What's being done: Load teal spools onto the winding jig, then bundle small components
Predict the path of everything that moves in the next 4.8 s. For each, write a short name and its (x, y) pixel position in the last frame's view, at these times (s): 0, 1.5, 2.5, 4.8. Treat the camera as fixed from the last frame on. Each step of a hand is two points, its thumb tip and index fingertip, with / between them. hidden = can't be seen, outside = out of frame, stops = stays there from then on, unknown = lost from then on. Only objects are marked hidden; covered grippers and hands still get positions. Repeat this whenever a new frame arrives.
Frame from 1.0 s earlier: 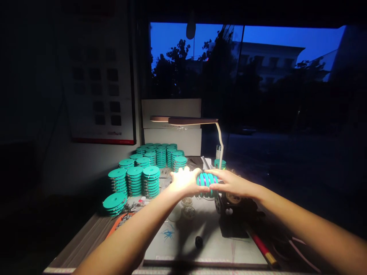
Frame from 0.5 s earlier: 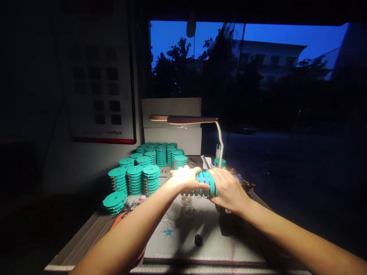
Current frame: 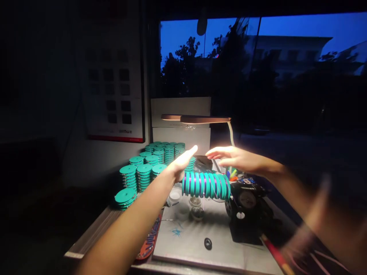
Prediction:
small black locking nut: (208, 244) (179, 182) hidden hidden
right hand: (212, 167)/(204, 159) (182, 189)/(185, 181) (182, 189)/(183, 180) (202, 168)/(198, 166)

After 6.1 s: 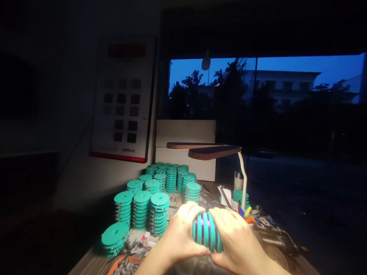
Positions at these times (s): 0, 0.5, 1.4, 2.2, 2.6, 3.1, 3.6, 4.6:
row of teal spools with purple line: (209, 231) (209, 230) (224, 226) (225, 238) (213, 230) (213, 231) (212, 232) hidden
left hand: (210, 259)/(208, 213) (212, 260)/(205, 207) (222, 248)/(232, 217) (225, 258)/(228, 207) unknown
right hand: (219, 246)/(209, 224) (212, 255)/(209, 209) (230, 241)/(222, 225) (225, 226)/(213, 202) (214, 246)/(211, 213) (212, 247)/(210, 214) (218, 241)/(213, 219) unknown

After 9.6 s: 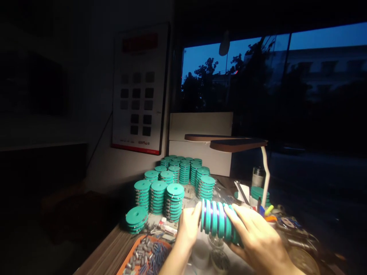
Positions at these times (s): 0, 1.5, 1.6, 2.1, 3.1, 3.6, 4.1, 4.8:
row of teal spools with purple line: (226, 222) (228, 221) (228, 220) (231, 222) (238, 225) stops
right hand: (234, 234)/(225, 213) (232, 234)/(226, 206) (234, 231)/(228, 208) (231, 232)/(225, 209) (251, 250)/(245, 259) (250, 256)/outside (242, 254)/(237, 270) unknown

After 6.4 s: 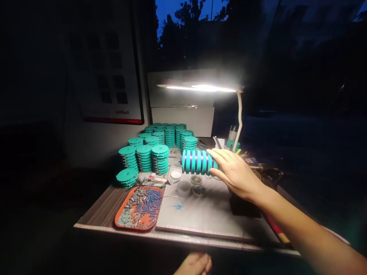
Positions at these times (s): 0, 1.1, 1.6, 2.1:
left hand: (208, 254)/(207, 272) outside (212, 262)/outside (207, 253)/(205, 268)
right hand: (209, 169)/(207, 152) (203, 261)/outside unknown

